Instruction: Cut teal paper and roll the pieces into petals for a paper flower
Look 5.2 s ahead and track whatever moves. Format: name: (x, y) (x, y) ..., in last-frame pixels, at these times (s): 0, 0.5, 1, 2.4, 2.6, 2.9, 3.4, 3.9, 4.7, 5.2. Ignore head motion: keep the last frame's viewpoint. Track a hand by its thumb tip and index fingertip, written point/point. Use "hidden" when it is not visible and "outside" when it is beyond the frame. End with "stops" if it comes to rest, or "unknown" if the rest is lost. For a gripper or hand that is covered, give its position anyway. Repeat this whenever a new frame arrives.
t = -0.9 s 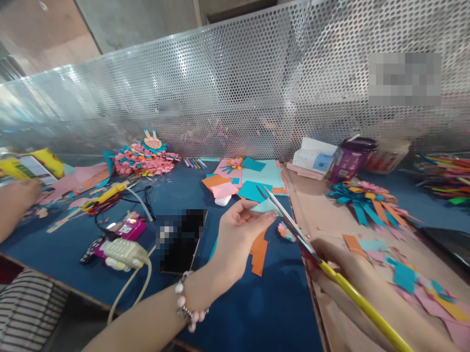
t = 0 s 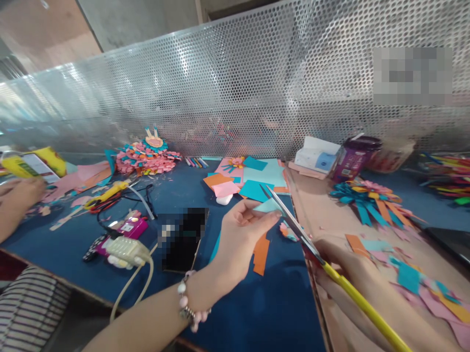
scissors with red and yellow handles: (320, 261) (321, 262) (318, 256) (342, 232) (337, 239) (330, 249) (325, 256) (324, 264) (325, 265) (322, 263)
small light teal paper piece: (267, 205) (268, 207) (268, 206) (269, 209) (275, 212) (271, 208) (275, 213) (277, 216) stops
left hand: (278, 213)/(270, 211) (279, 214)/(270, 210) (281, 214)/(270, 210) (267, 202)/(272, 217) (274, 205)/(278, 219) (275, 206)/(277, 208) (271, 206)/(272, 211) stops
right hand: (316, 272)/(315, 271) (316, 270)/(313, 272) (312, 269)/(314, 276) (333, 231)/(319, 250) unknown

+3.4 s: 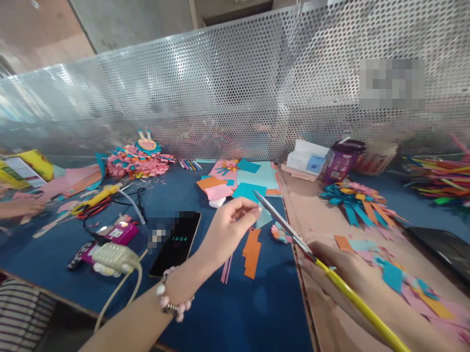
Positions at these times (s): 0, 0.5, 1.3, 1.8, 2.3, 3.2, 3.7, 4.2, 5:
scissors with red and yellow handles: (313, 257) (313, 265) (314, 266) (311, 264) (315, 268) (312, 265) (321, 243) (330, 223) (330, 223)
small light teal paper piece: (263, 216) (265, 219) (264, 222) (264, 221) (266, 223) (264, 221) (241, 194) (256, 214) (262, 226)
left hand: (260, 209)/(261, 214) (262, 211)/(259, 213) (262, 212)/(261, 214) (261, 211)/(260, 211) (263, 214)/(262, 214) (263, 212)/(263, 213) (238, 191)/(237, 188) (251, 211)/(251, 208) (257, 221)/(258, 222)
right hand: (297, 258)/(308, 273) (295, 263)/(312, 283) (295, 262)/(312, 284) (295, 260)/(308, 281) (295, 262)/(312, 287) (298, 260)/(311, 283) unknown

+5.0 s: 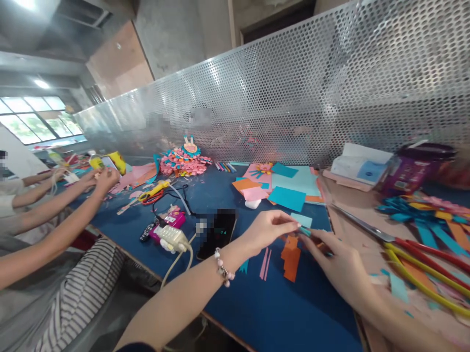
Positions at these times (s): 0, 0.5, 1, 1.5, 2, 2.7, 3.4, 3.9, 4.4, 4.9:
small light teal paper piece: (305, 231) (305, 228) (302, 228) (301, 225) (299, 222) (294, 219) (303, 229) (303, 229) (303, 231) (303, 235)
left hand: (301, 225)/(300, 227) (303, 231)/(302, 228) (302, 230)/(298, 228) (299, 226)/(300, 222) (298, 223)/(299, 219) (296, 220)/(299, 216) (299, 227)/(306, 225) (301, 229)/(300, 226) (302, 234)/(306, 228) (303, 237)/(306, 234)
right hand: (303, 237)/(302, 237) (309, 239)/(308, 225) (308, 239)/(304, 224) (309, 245)/(304, 218) (305, 249)/(305, 217) (306, 251)/(298, 221) (312, 240)/(306, 230) (313, 239)/(308, 238) (313, 242)/(310, 241) (312, 244)/(308, 241)

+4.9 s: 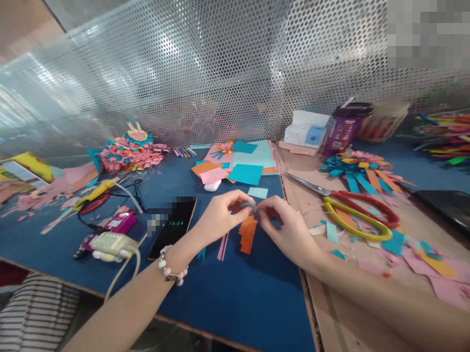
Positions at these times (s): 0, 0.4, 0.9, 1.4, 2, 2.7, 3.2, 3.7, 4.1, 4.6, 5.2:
left hand: (252, 209)/(256, 206) (254, 209)/(256, 207) (253, 206)/(255, 204) (254, 205)/(256, 205) (254, 208)/(256, 206) (251, 206)/(256, 204) (252, 206)/(253, 204) (249, 204)/(249, 201) (246, 202)/(245, 200) (253, 207)/(254, 206) (257, 211)/(258, 205)
right hand: (262, 213)/(258, 212) (261, 211)/(260, 204) (259, 208)/(259, 209) (260, 207)/(261, 213) (261, 208)/(261, 214) (262, 210)/(255, 203) (264, 208)/(257, 205) (264, 210)/(258, 203) (265, 211)/(259, 207) (267, 212)/(262, 208) (267, 209)/(263, 204)

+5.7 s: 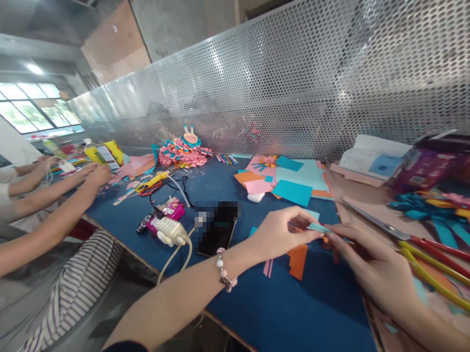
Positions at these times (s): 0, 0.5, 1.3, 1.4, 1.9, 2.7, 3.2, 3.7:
left hand: (326, 235)/(320, 226) (323, 231)/(322, 230) (325, 236)/(327, 233) (324, 235)/(327, 233) (323, 225)/(321, 218) (317, 230)/(319, 228) (325, 234)/(318, 228) (323, 240)/(318, 233)
right hand: (330, 236)/(324, 231) (331, 238)/(326, 236) (333, 240)/(327, 237) (332, 241)/(327, 236) (332, 238)/(328, 234) (328, 236)/(325, 239) (328, 238)/(323, 243) (332, 238)/(325, 245)

